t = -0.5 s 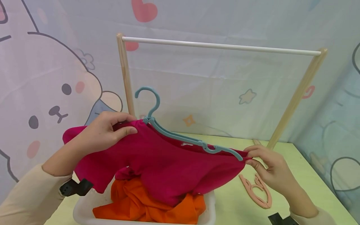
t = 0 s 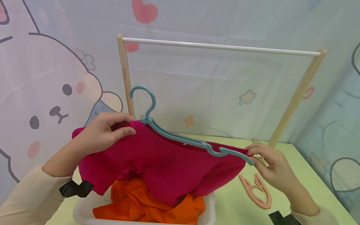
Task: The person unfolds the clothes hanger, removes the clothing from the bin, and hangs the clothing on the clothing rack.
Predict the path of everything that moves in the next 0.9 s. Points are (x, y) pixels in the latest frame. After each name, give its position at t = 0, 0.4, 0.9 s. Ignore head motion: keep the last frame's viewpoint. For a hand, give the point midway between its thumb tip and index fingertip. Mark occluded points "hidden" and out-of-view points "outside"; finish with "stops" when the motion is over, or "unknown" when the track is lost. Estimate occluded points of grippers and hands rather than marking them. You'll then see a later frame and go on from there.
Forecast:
teal folding hanger: (147, 120) (148, 120) (146, 113)

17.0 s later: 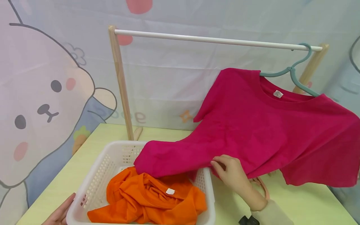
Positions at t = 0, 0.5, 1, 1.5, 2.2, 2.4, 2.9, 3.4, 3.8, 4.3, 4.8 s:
magenta T-shirt: (259, 133) (268, 123) (269, 124) (267, 125) (267, 125) (267, 125) (268, 125) stops
right hand: (209, 158) (237, 128) (239, 134) (236, 143) (197, 157) (198, 157) (204, 148) (228, 115) (224, 117) (211, 138) (227, 136)

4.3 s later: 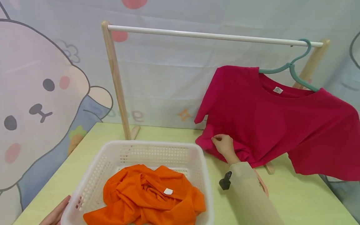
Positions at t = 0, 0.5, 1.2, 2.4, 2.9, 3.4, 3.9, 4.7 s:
peach folding hanger: (262, 184) (262, 184) (262, 184) (256, 184) (256, 184) (256, 184) (257, 187) (259, 176)
left hand: (74, 205) (74, 203) (74, 204) (74, 203) (73, 204) (74, 205) (74, 203) (77, 190)
right hand: (210, 136) (225, 135) (253, 169) (251, 181) (251, 189) (250, 185) (252, 183) (252, 170)

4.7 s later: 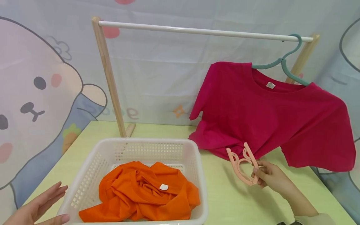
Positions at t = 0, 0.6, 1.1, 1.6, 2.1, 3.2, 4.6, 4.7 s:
peach folding hanger: (244, 166) (225, 137) (203, 129) (195, 134) (192, 137) (191, 140) (184, 144) (184, 144)
left hand: (72, 188) (116, 151) (169, 139) (185, 137) (188, 141) (176, 130) (171, 131) (173, 133)
right hand: (246, 164) (230, 139) (208, 132) (202, 136) (199, 139) (206, 138) (214, 140) (212, 143)

